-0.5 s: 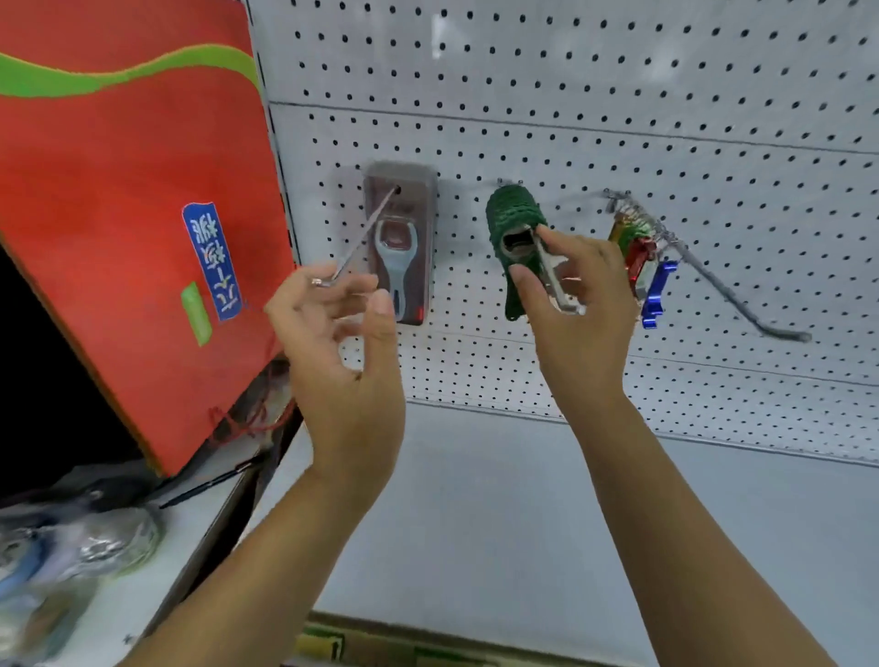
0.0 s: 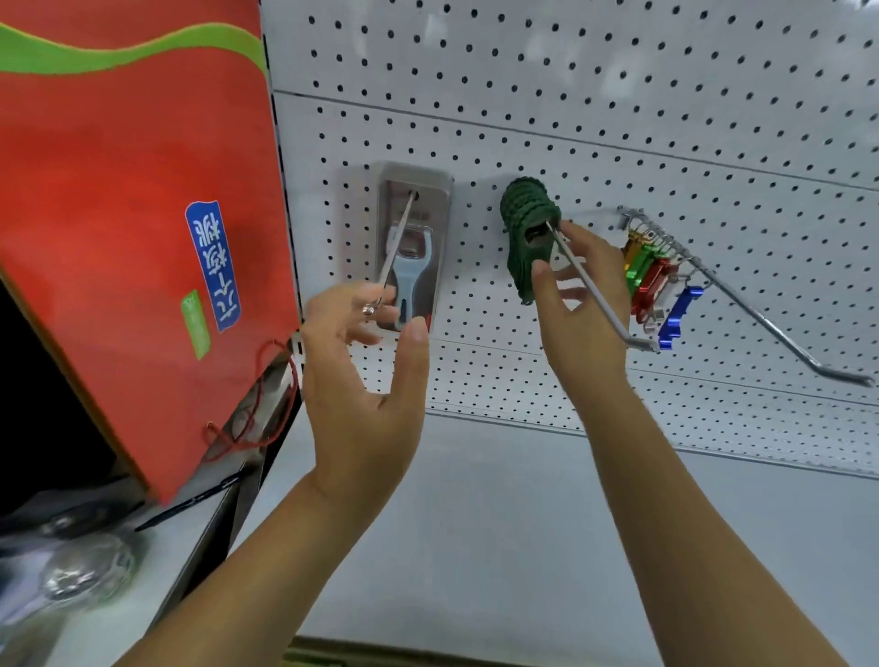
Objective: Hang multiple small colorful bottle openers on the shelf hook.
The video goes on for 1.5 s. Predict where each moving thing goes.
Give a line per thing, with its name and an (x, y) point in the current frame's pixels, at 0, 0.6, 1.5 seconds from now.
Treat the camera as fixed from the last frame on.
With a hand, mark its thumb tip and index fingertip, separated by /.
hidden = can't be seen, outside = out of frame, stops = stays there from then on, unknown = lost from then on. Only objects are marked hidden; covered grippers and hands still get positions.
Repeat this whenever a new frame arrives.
left hand: (411, 314)/(392, 282) (371, 308)/(370, 291) (551, 398)/(530, 334)
right hand: (544, 262)/(560, 227) (391, 244)/(419, 195) (672, 357)/(692, 354)

